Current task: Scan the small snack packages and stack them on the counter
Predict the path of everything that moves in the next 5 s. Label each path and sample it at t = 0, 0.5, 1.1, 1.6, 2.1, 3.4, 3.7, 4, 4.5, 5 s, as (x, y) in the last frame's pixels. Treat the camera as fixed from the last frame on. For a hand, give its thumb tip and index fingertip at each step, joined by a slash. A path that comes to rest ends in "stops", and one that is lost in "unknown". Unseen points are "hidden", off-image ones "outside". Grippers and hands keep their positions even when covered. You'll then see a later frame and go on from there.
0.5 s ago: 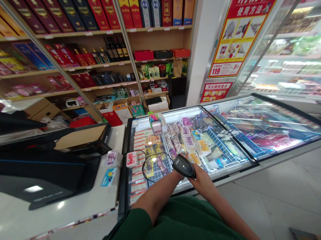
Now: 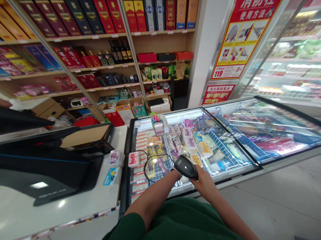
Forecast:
black handheld barcode scanner: (186, 167) (185, 165) (185, 164) (185, 164) (185, 164) (180, 159) (180, 159) (180, 159) (178, 159) (174, 158)
small clear box with light blue label: hidden (174, 160) (170, 160) (168, 158) (161, 150) (155, 145) (154, 146) (154, 145) (152, 145) (132, 158)
left hand: (189, 156)/(193, 158) (178, 162)/(175, 163) (170, 161)/(166, 156) (167, 164)/(164, 155) (161, 158)/(157, 149) (153, 153)/(150, 144) (153, 153)/(149, 144) (152, 154)/(148, 145) (151, 154)/(146, 145) (134, 162)/(128, 158)
right hand: (193, 177)/(190, 172) (192, 175)/(189, 169) (191, 174)/(189, 169) (190, 174)/(189, 169) (190, 173)/(189, 170) (187, 168)/(183, 161) (187, 169)/(183, 161) (186, 169)/(183, 161) (185, 168)/(182, 161) (182, 167)/(179, 160)

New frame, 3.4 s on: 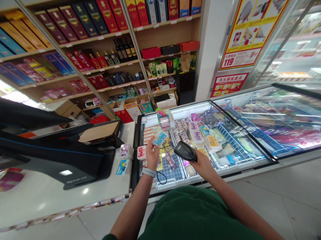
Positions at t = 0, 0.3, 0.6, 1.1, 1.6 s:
small clear box with light blue label: (160, 139) (160, 139) (159, 139) (158, 138) (140, 151)
left hand: (159, 146)/(155, 137) (158, 146)/(154, 138) (157, 146)/(153, 138) (156, 146)/(152, 138) (142, 155)/(136, 151)

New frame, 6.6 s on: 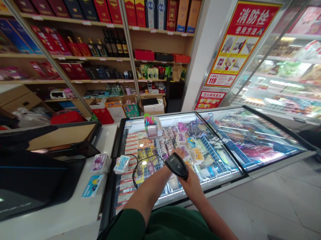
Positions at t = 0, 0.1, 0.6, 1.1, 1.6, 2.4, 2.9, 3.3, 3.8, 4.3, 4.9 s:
black handheld barcode scanner: (177, 165) (176, 166) (179, 166) (176, 166) (174, 169) (173, 172) (172, 170) (172, 170) (169, 174) (165, 175) (164, 175)
small clear box with purple label: hidden hidden (188, 156) hidden hidden (149, 181) (147, 177) (144, 179) (138, 171) (137, 167) (137, 167)
right hand: (181, 175)/(179, 168) (181, 176)/(179, 169) (182, 176)/(181, 168) (180, 175)/(179, 167) (177, 177)/(176, 168) (178, 181)/(175, 172) (178, 181)/(174, 170) (177, 180)/(175, 171) (175, 183)/(172, 175) (173, 184)/(170, 177) (173, 184)/(169, 177)

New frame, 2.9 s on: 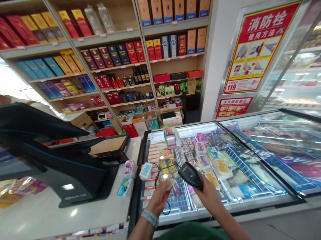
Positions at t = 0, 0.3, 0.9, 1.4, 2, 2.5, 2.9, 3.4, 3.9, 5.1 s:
black handheld barcode scanner: (191, 175) (191, 175) (188, 178) (184, 179) (183, 180) (185, 179) (184, 179) (183, 180) (183, 181) (186, 179)
small clear box with purple label: (168, 181) (166, 183) (160, 173) (159, 169) (160, 169) (147, 162) (143, 187) (144, 189) hidden (144, 189)
left hand: (169, 181)/(168, 179) (170, 188)/(161, 177) (160, 183)/(158, 162) (157, 178)/(159, 157) (156, 177)/(159, 157) (147, 171)/(144, 152) (144, 192)/(138, 180) (142, 195)/(139, 188) (150, 189)/(151, 179) (168, 178)/(169, 172)
right hand: (197, 186)/(193, 175) (197, 185)/(193, 176) (195, 189)/(191, 180) (193, 189)/(189, 182) (192, 189)/(188, 182) (192, 190)/(188, 182) (192, 189)/(188, 182) (191, 190)/(187, 184) (190, 191)/(187, 184) (194, 191)/(190, 183)

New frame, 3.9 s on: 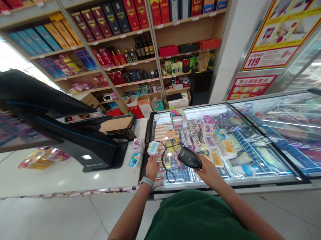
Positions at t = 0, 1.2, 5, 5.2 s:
black handheld barcode scanner: (190, 158) (192, 157) (206, 155) (206, 156)
left hand: (157, 163)/(157, 155) (173, 155)/(174, 150) (190, 150)/(186, 144) (186, 152)/(184, 145)
right hand: (196, 167)/(193, 161) (199, 167)/(196, 160) (212, 166)/(209, 159) (211, 166)/(209, 160)

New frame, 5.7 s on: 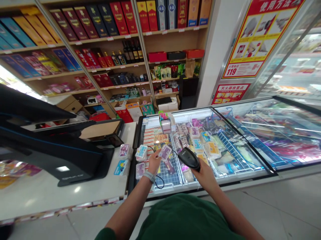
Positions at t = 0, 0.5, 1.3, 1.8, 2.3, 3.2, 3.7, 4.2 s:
black handheld barcode scanner: (189, 158) (188, 159) (184, 160) (182, 159) stops
small clear box with purple label: (171, 149) (163, 148) (160, 144) (156, 143) (155, 143) (155, 142) (154, 142) (146, 148)
right hand: (193, 167)/(192, 162) (192, 168)/(191, 162) (190, 169)/(186, 161) (187, 168)/(184, 160) stops

